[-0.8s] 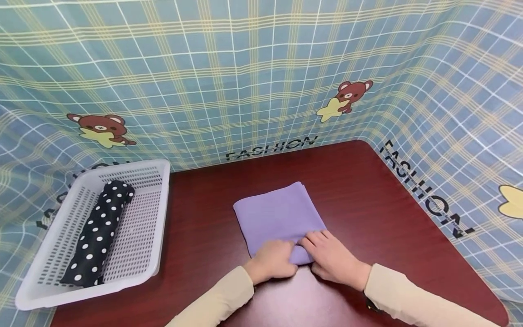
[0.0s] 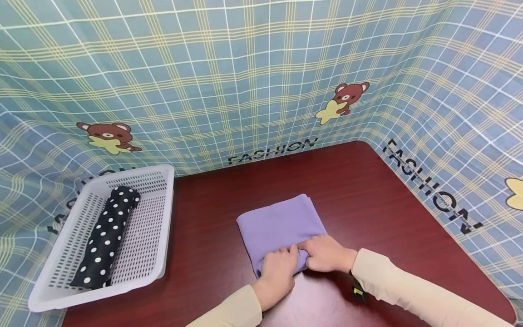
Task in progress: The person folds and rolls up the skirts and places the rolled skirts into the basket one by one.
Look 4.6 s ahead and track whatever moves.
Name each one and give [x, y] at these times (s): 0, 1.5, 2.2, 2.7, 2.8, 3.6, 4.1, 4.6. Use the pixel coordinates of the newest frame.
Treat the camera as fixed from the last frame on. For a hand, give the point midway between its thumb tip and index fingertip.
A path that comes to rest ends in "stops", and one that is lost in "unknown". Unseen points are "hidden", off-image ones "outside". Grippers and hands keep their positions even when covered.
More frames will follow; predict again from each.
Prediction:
left hand: [292, 264] [291, 260] [287, 252] [284, 244] [284, 244] [288, 244] [285, 245] [280, 248]
right hand: [306, 260] [299, 253] [297, 243] [293, 241] [297, 239] [303, 240] [300, 241] [300, 237]

